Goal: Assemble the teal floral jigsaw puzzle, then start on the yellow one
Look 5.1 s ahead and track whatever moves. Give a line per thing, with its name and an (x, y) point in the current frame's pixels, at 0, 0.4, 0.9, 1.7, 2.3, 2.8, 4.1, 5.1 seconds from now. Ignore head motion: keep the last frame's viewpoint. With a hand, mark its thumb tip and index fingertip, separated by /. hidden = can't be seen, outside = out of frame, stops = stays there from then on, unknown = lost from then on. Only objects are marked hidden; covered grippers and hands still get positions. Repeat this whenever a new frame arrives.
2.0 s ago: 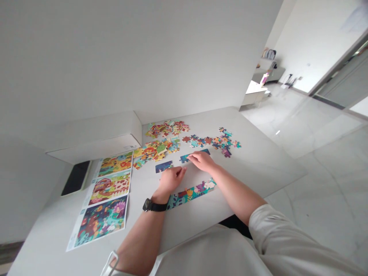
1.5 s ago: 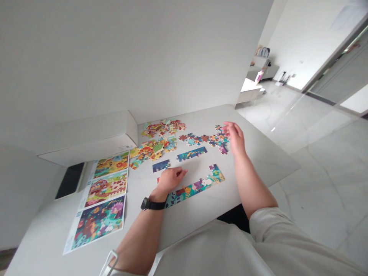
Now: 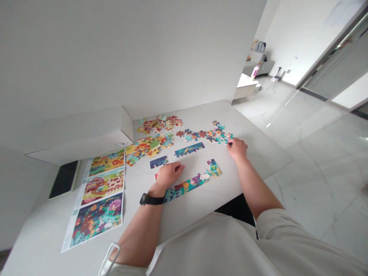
purple floral edge puzzle piece: (231, 144) (239, 145) stops
navy and red edge puzzle piece: hidden hidden hidden hidden hidden hidden (201, 133) (144, 167)
left hand: (182, 167)/(179, 173) (182, 166)/(179, 173) (182, 166)/(179, 173) (195, 144)/(194, 138) (188, 134)/(189, 127) (191, 134)/(192, 131) (202, 137)/(201, 130) (146, 166)/(136, 164)
right hand: (229, 145)/(228, 143) (222, 145)/(220, 144) (216, 142)/(211, 138) (204, 141)/(205, 136) (206, 138)/(207, 134) (208, 137)/(209, 134) (209, 136)/(209, 133) (209, 134)/(207, 130)

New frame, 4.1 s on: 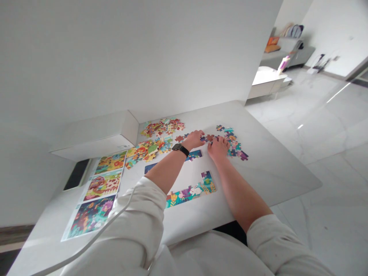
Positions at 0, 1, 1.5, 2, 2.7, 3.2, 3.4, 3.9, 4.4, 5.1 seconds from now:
navy and red edge puzzle piece: (203, 139) (132, 175) (143, 172) (150, 179) stops
teal floral assembled puzzle border section: (186, 194) (186, 194) (186, 194) (186, 194) (186, 194) (186, 194) (186, 194) (186, 194) (186, 194) (175, 202)
left hand: (203, 143)/(204, 136) (133, 174)/(127, 170) (143, 172)/(140, 170) (148, 176)/(148, 173) (147, 176)/(150, 173) (151, 177)/(153, 173) (151, 178)/(153, 172) (153, 177)/(154, 173) (153, 179)/(154, 173) (160, 189)/(158, 170)
right hand: (211, 143)/(212, 140) (208, 142)/(207, 136) (160, 193)/(155, 189) (160, 204)/(153, 197) (156, 207)/(149, 199) (156, 207)/(150, 199) (156, 207)/(150, 199) (157, 207)/(150, 200) (156, 204)/(149, 195) (207, 190)/(200, 181)

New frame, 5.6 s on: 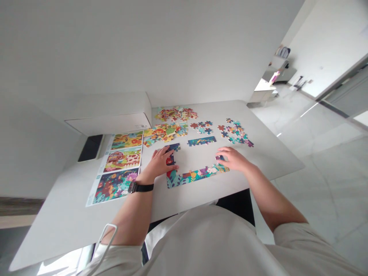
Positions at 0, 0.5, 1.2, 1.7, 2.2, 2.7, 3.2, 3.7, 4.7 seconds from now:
left hand: (176, 166)/(174, 151) (174, 158)/(173, 151) (163, 146)/(159, 158) (165, 148)/(160, 158) (165, 147)/(161, 158) (166, 148)/(163, 158) stops
right hand: (218, 161)/(214, 156) (206, 148)/(204, 144) (215, 133)/(215, 143) (218, 134)/(212, 138) (235, 130)/(235, 124) (226, 141)/(221, 135) (232, 138)/(230, 136) (234, 137)/(232, 133) (228, 126)/(228, 125)

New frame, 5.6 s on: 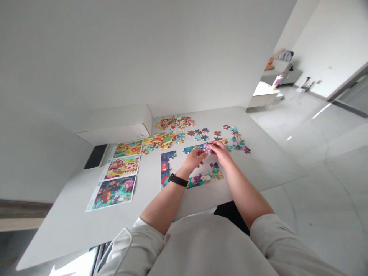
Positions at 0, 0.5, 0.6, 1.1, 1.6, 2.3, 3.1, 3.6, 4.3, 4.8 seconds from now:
left hand: (209, 152)/(205, 155) (203, 151)/(201, 157) (204, 152)/(202, 156) (203, 157)/(205, 154) (210, 166)/(213, 157) (211, 168)/(214, 161) (210, 167)/(213, 161) (202, 153)/(201, 162) (189, 143)/(192, 148) (168, 154)/(167, 159)
right hand: (209, 145)/(210, 144) (204, 149)/(206, 144) (207, 146)/(209, 143) (212, 150)/(210, 147) (213, 150)/(209, 147) (212, 150)/(208, 148) (214, 150)/(208, 148) (210, 143)/(205, 155) (209, 149)/(204, 148) (215, 145)/(211, 144)

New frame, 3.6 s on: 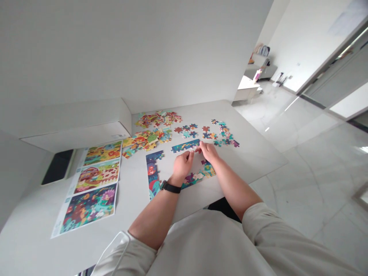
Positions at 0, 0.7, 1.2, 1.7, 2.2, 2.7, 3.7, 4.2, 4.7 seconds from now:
blue and orange puzzle piece: hidden hidden hidden hidden hidden (219, 142) (220, 143) (221, 151) (221, 151)
left hand: (192, 151)/(192, 161) (178, 143)/(181, 147) (154, 156)/(154, 162) (157, 158)/(159, 160) (158, 158)/(160, 160) (159, 159)/(160, 161) (161, 160)/(161, 161) stops
right hand: (200, 140)/(194, 153) (198, 146)/(194, 146) (205, 142)/(201, 141) (225, 132)/(224, 130) (231, 134)/(231, 133) (232, 138)/(231, 136) (225, 147)/(223, 144) (229, 154)/(224, 152) (233, 150)/(229, 142)

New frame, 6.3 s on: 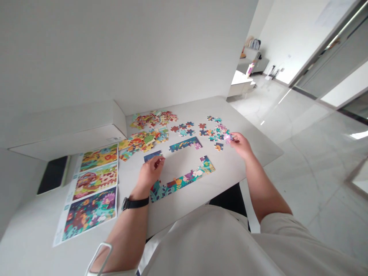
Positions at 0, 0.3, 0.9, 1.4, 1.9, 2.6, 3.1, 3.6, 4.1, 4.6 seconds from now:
purple floral edge puzzle piece: (228, 138) (212, 135) (197, 147) (202, 147) (202, 151) stops
left hand: (163, 160)/(164, 160) (166, 157)/(167, 156) (195, 153)/(193, 156) (197, 163)/(197, 161) (205, 175)/(207, 168) (206, 175)/(208, 162) (210, 173)/(207, 159) stops
right hand: (227, 141)/(228, 136) (212, 135)/(213, 132) (199, 148)/(199, 145) (203, 149)/(202, 145) (204, 153)/(202, 149) (205, 148)/(201, 146) (199, 143)/(190, 141) (198, 144)/(192, 144) (198, 147)/(192, 144) (197, 148)/(192, 145)

